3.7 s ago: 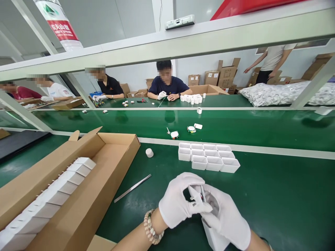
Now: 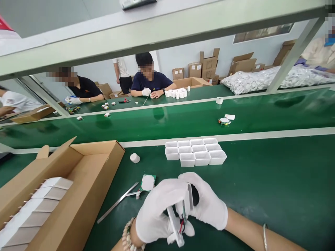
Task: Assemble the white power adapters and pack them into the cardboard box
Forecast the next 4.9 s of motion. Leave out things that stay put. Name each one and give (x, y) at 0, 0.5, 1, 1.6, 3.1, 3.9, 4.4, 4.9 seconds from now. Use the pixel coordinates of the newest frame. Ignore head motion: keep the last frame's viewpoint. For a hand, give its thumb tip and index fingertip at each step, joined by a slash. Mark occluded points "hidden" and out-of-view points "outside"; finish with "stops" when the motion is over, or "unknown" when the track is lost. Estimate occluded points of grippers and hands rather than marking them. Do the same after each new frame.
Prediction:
white adapter housing: (188, 199) (194, 200) (194, 201) (193, 201) (191, 204) (191, 197) stops
circuit board with white plug cover: (180, 216) (187, 215) (187, 215) (186, 215) (189, 214) (190, 206) (191, 209) (187, 203)
left hand: (190, 233)/(186, 194) (201, 234)/(200, 195) (199, 236)/(200, 195) (198, 234)/(197, 194) (204, 235)/(201, 190) (199, 220)/(195, 180) (201, 226)/(201, 189) (199, 212)/(199, 188)
right hand: (181, 209)/(181, 184) (184, 214)/(184, 185) (184, 219)/(184, 187) (185, 213)/(184, 188) (184, 215)/(183, 185) (191, 219)/(189, 173) (191, 206)/(182, 177) (192, 205)/(180, 180)

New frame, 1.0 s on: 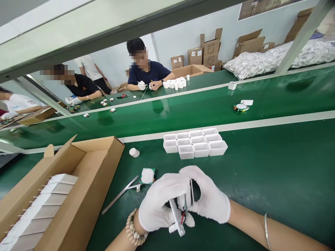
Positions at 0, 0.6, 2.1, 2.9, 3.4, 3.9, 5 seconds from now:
circuit board with white plug cover: (181, 209) (180, 209) (184, 207) (186, 199) (187, 202) (183, 196) (182, 200)
left hand: (194, 229)/(193, 190) (193, 226)/(191, 189) (199, 228)/(195, 184) (196, 212)/(191, 173) (197, 217)/(197, 182) (196, 204)/(196, 181) (197, 209)/(199, 184)
right hand: (180, 211)/(179, 180) (181, 206)/(180, 181) (181, 207)/(179, 179) (187, 211)/(185, 166) (186, 200)/(179, 170) (187, 199)/(177, 173) (190, 199)/(184, 169)

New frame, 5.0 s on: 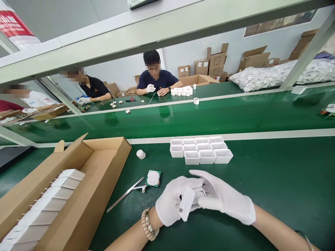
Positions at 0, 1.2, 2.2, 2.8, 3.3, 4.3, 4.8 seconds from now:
white adapter housing: (196, 198) (199, 198) (200, 198) (191, 188) (191, 193) (200, 197) (196, 193)
circuit board with white plug cover: (189, 202) (192, 200) (193, 199) (187, 191) (192, 196) (192, 202) (193, 197)
left hand: (205, 210)/(207, 187) (208, 217)/(207, 218) (206, 219)/(207, 190) (198, 197)/(194, 182) (198, 197)/(190, 194) (209, 216)/(205, 196) (200, 199)/(198, 191)
right hand: (197, 201)/(191, 173) (196, 206)/(184, 184) (190, 206)/(193, 193) (199, 188)/(193, 178) (199, 187)/(198, 193) (196, 200)/(191, 175) (204, 188)/(194, 183)

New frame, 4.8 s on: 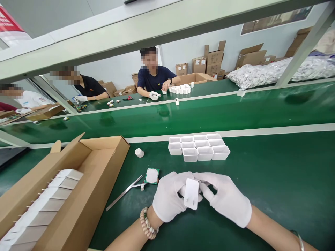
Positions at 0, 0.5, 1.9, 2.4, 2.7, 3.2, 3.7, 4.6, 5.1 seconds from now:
white adapter housing: (194, 189) (194, 190) (197, 196) (198, 205) (198, 208) (195, 185) (205, 182) (193, 191) (187, 190)
circuit board with white plug cover: (192, 193) (187, 192) (191, 194) (187, 204) (185, 208) (192, 168) (193, 167) (187, 171) (184, 187)
left hand: (198, 195)/(196, 187) (201, 203)/(200, 182) (205, 214)/(205, 189) (200, 217)/(198, 197) (201, 214)/(202, 206) (199, 215)/(200, 178) (193, 192)/(194, 176) (179, 170)/(183, 182) (182, 189)/(179, 184)
right hand: (202, 184)/(192, 179) (194, 189)/(189, 173) (189, 192)/(188, 189) (197, 202)/(186, 186) (201, 201)/(189, 189) (200, 182)/(193, 173) (202, 168)/(196, 174) (196, 184)/(186, 178) (193, 197)/(190, 167)

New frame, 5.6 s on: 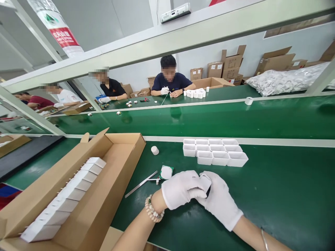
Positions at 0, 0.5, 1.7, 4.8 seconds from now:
white adapter housing: (204, 185) (208, 190) (206, 192) hidden
circuit board with white plug cover: (202, 182) (208, 187) hidden hidden
left hand: (207, 194)/(206, 197) (215, 191)/(212, 197) (223, 211)/(219, 182) (117, 153)/(116, 148)
right hand: (196, 191)/(200, 177) (206, 201)/(201, 182) (204, 194)/(204, 182) (197, 212)/(193, 207)

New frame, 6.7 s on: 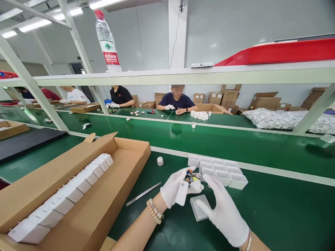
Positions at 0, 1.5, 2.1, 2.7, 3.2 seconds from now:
circuit board with white plug cover: (191, 182) (197, 189) (191, 184) (198, 187) (201, 190)
white adapter housing: (200, 207) (206, 205) (212, 200) (206, 198) (206, 198)
left hand: (187, 169)/(195, 169) (202, 201)/(203, 176) (199, 198)/(195, 171) (206, 201)/(201, 173) (208, 207)/(204, 179)
right hand: (201, 197)/(203, 176) (216, 198)/(201, 191) (213, 212)/(207, 187) (219, 214)/(203, 186) (224, 232)/(206, 195)

